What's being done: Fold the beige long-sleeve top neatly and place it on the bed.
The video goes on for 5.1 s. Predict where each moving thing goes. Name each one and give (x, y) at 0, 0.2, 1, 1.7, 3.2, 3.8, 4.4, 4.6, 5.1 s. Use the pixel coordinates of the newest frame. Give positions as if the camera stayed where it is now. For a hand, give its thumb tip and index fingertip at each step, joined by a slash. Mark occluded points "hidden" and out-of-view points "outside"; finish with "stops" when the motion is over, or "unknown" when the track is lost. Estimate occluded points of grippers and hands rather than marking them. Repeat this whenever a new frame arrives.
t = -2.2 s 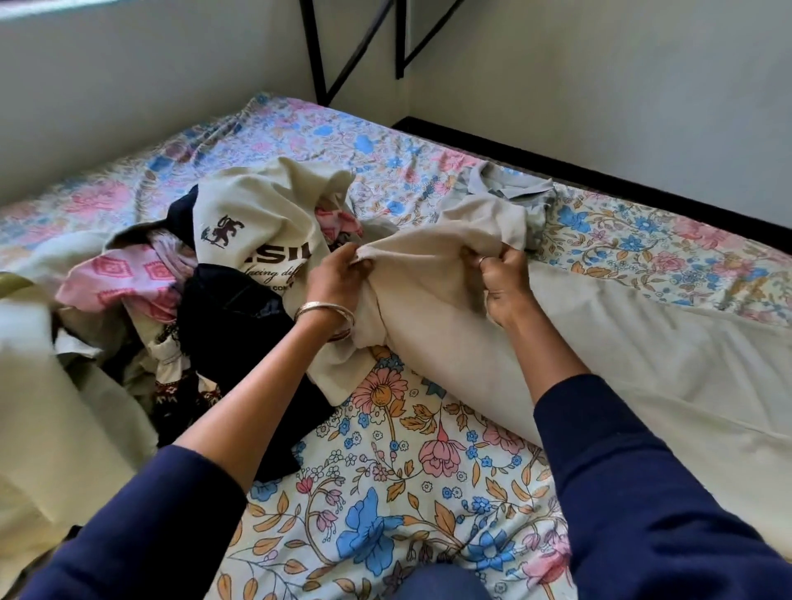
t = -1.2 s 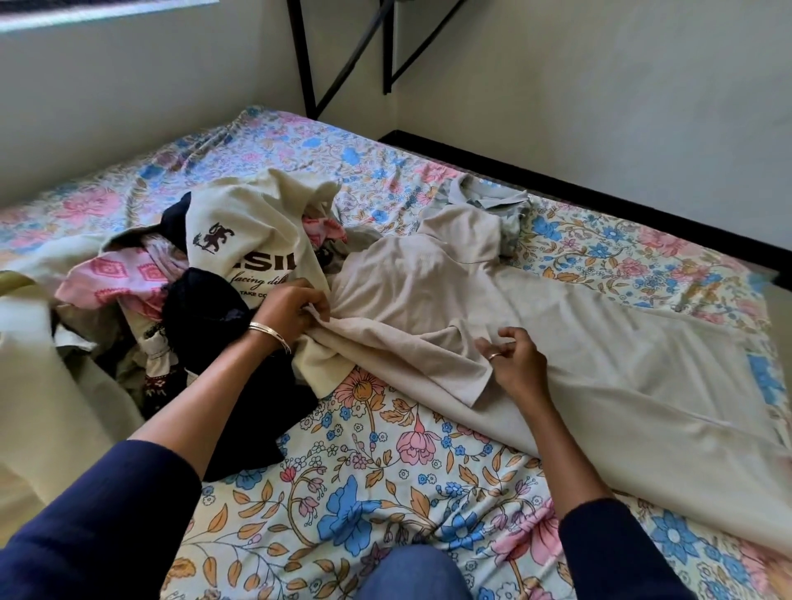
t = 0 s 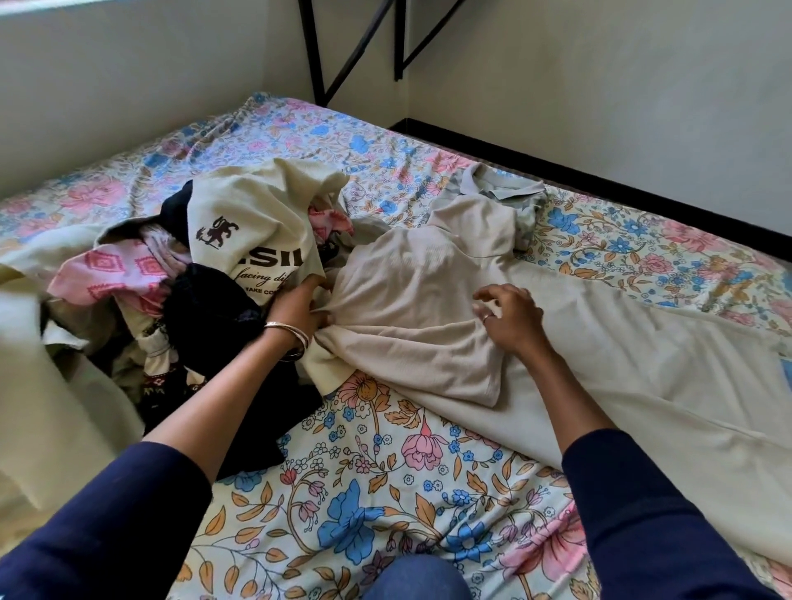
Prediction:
beige top: (551, 340) (541, 343) (534, 339) (527, 333) (544, 338) (562, 358) (551, 345) (546, 350) (562, 363)
left hand: (333, 320)/(326, 286) (337, 334)/(339, 286) (288, 300)/(307, 299) (296, 296)/(297, 282) (379, 328)/(371, 310) (428, 324)/(442, 334) (491, 388)/(490, 346) (496, 393)/(496, 348) (530, 301)/(537, 289)
right hand: (477, 305)/(474, 296) (439, 333)/(432, 320) (387, 339)/(396, 335) (406, 297)/(414, 295) (500, 358)/(507, 349) (476, 361)/(475, 368) (555, 383)/(570, 370) (553, 394)/(566, 373) (677, 342)/(676, 324)

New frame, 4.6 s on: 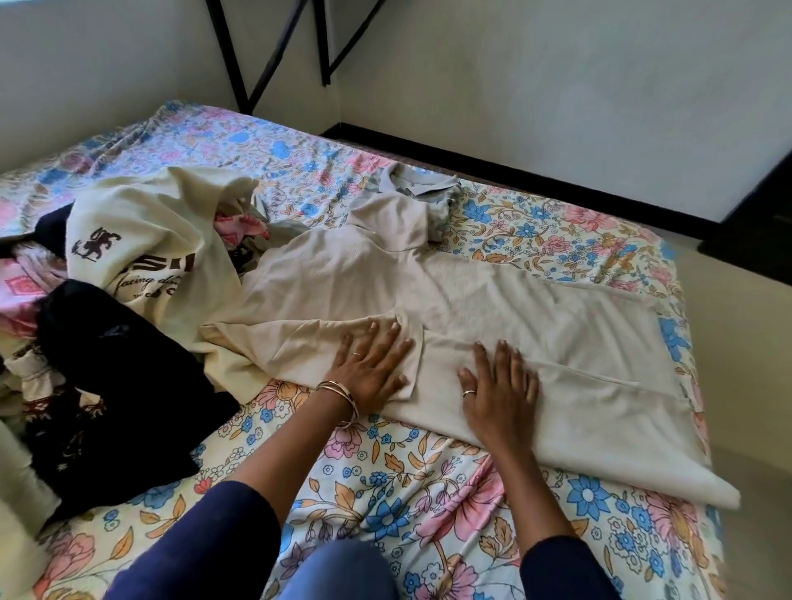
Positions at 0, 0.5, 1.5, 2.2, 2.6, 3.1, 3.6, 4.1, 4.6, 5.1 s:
beige top: (458, 332) (475, 342) (465, 353) (443, 361) (440, 358) (463, 359) (447, 359) (446, 362) (448, 366) (466, 370)
left hand: (407, 376)/(410, 335) (441, 287)/(448, 276) (422, 251)/(425, 242) (372, 355)/(383, 349) (389, 309)/(359, 295) (356, 283)/(365, 303) (312, 252)/(284, 264) (262, 243)/(275, 216) (271, 233)/(265, 224) (307, 249)/(309, 259)
right hand: (464, 371)/(479, 351) (569, 312)/(568, 296) (674, 333)/(664, 314) (719, 467)/(702, 441) (496, 360)/(485, 349) (380, 268)/(388, 255) (328, 364)/(308, 346) (319, 369)/(320, 327) (313, 368)/(316, 326) (399, 312)/(406, 294)

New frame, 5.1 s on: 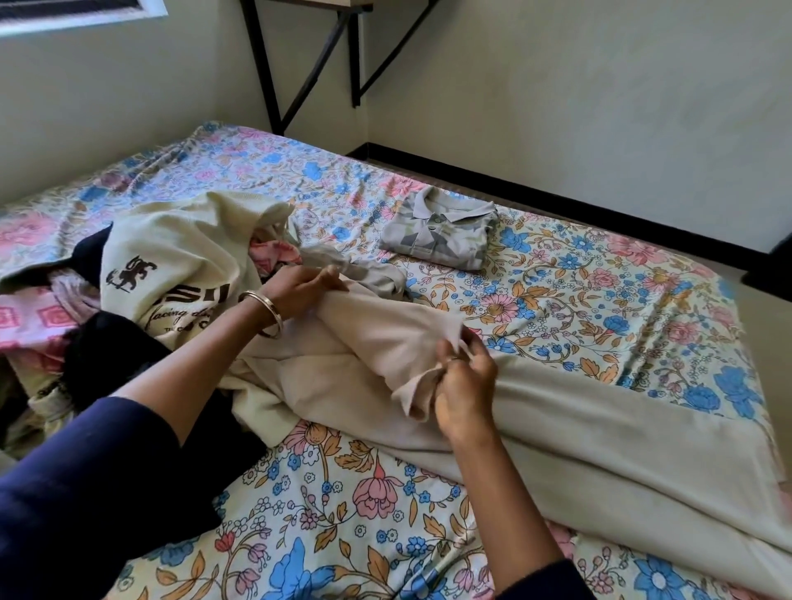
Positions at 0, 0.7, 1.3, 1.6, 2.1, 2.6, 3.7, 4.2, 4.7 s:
beige top: (514, 421) (528, 431) (520, 429) (521, 432) (513, 432) (525, 432) (502, 419) (488, 408) (496, 418)
left hand: (344, 282)/(345, 289) (338, 294)/(339, 279) (376, 324)/(363, 336) (392, 347)/(365, 341) (390, 337)/(361, 328) (408, 373)/(338, 325) (469, 432)/(451, 366) (551, 472)/(567, 423) (623, 540)/(625, 469)
right hand: (440, 352)/(447, 332) (466, 396)/(474, 364) (456, 434)/(445, 440) (431, 406)/(432, 380) (431, 374)/(441, 355) (465, 408)/(472, 373) (539, 464)/(553, 439) (666, 491)/(667, 489) outside

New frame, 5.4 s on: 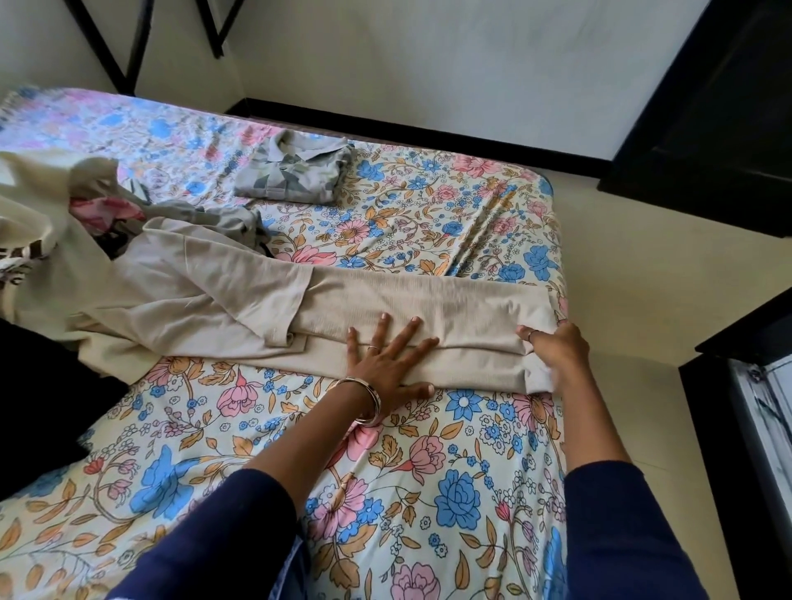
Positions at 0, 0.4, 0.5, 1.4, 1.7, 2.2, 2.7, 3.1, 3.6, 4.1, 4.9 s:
beige top: (334, 315) (330, 314) (329, 309) (264, 307) (261, 306) (325, 325) (396, 352) stops
left hand: (436, 389)/(436, 334) (435, 386)/(434, 332) (421, 353)/(418, 315) (254, 290)/(226, 279) (208, 303)/(202, 287) (300, 330)/(285, 309) (392, 347)/(394, 320) (439, 324)/(431, 275) (400, 382)/(398, 309) (416, 295)/(374, 299) (428, 307)/(386, 304)
right hand: (516, 327)/(551, 332) (512, 302)/(524, 288) (500, 285)/(515, 259) (365, 317)/(385, 320) (359, 322)/(383, 319) (444, 334)/(451, 321) (518, 356)/(519, 344) (417, 379)/(471, 336) (514, 434)/(513, 377) (525, 321)/(529, 303) (522, 301)/(518, 301)

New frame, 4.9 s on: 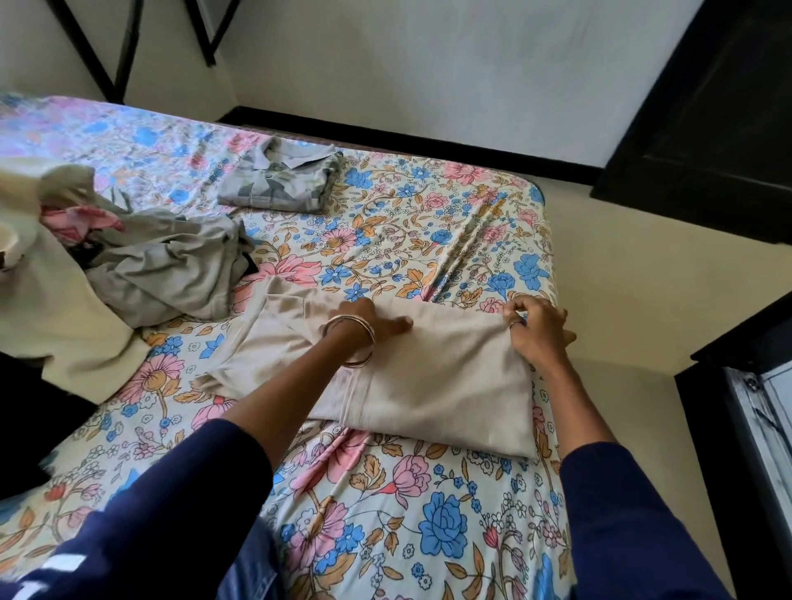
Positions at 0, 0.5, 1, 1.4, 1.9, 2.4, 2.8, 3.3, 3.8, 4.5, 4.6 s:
beige top: (384, 367) (389, 366) (391, 371) (395, 372) (363, 352) (384, 369) (385, 363) (380, 362) (381, 364) (351, 378) (313, 370)
left hand: (413, 318)/(371, 315) (375, 309)/(367, 306) (396, 344)/(383, 307) (389, 352)/(377, 318) (426, 382)/(415, 346) (404, 363)/(369, 366) (386, 337)/(386, 307) (378, 357)/(358, 325) (426, 377)/(422, 332) (322, 297)/(355, 316) (251, 272)/(303, 301)
right hand: (510, 311)/(507, 311) (522, 349)/(528, 345) (518, 366)/(522, 381) (506, 367)/(514, 380) (472, 328)/(491, 320) (515, 384)/(540, 384) (489, 364)/(499, 350) (448, 372)/(466, 336) (459, 374)/(478, 346) (362, 294)/(373, 282) (298, 284)/(314, 273)

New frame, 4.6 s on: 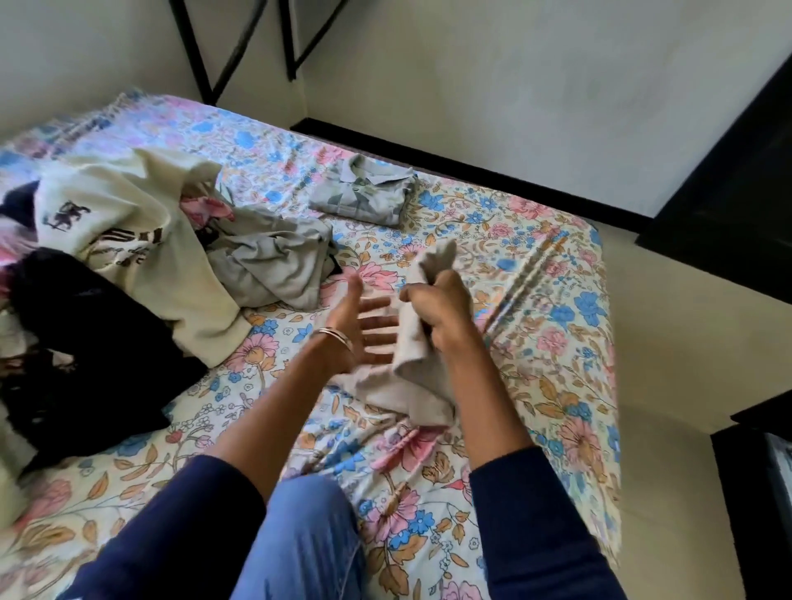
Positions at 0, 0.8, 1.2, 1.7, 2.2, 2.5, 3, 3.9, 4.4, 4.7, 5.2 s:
beige top: (402, 365) (362, 330) (364, 327) (393, 319) (448, 409) (447, 416) (452, 416) (448, 417) (450, 420) (448, 419) (425, 306)
left hand: (357, 273)/(394, 304) (322, 311)/(309, 317) (330, 323)/(303, 331) (353, 250)/(362, 266) (373, 297)/(380, 302) (420, 401)/(389, 387) (385, 394)/(381, 401) (413, 331)/(406, 322) (396, 339)/(373, 350) (409, 369)/(387, 391) (382, 246)/(381, 255)
right hand: (402, 289)/(412, 281) (351, 350)/(363, 315) (323, 381)/(368, 328) (372, 335)/(376, 298) (500, 383)/(490, 387) (505, 390)/(498, 395) (510, 420)/(510, 430) (507, 369)/(505, 358) (540, 358)/(530, 383) (512, 393)/(504, 428) (473, 282)/(473, 280)

